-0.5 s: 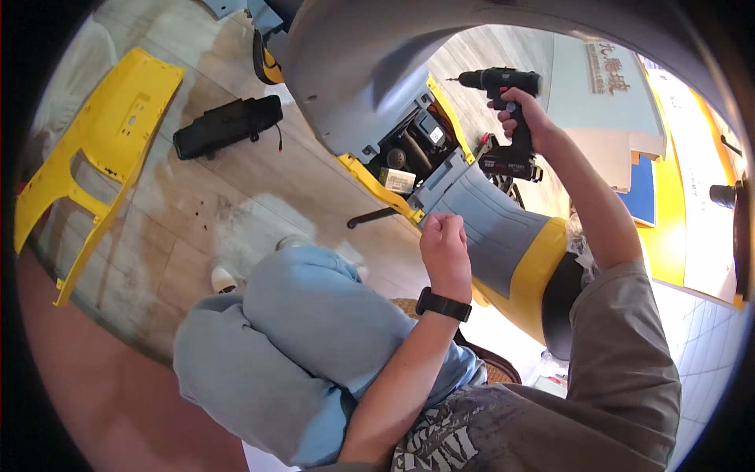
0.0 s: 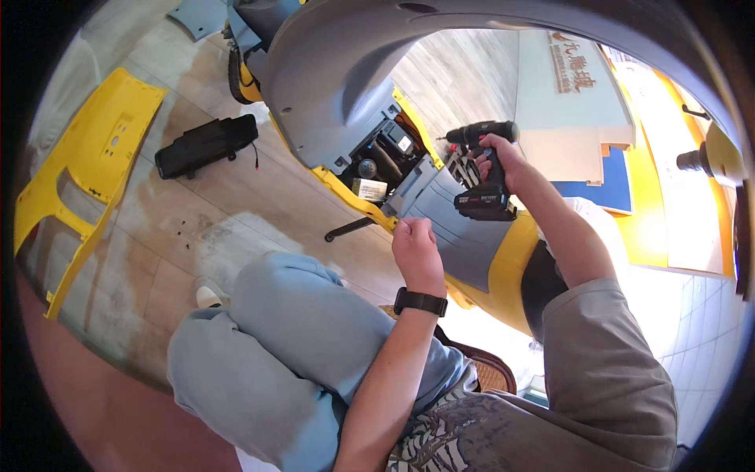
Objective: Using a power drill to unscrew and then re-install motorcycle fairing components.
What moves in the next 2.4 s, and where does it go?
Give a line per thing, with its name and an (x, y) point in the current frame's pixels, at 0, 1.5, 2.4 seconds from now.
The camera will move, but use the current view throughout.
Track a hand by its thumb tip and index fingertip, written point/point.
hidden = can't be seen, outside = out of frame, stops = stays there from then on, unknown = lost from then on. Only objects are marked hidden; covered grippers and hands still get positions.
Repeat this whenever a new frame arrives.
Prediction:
black cordless power drill: (491, 165) (487, 183) (485, 184)
right hand: (480, 142)/(475, 154) (476, 162)/(473, 173) (475, 163)/(473, 173)

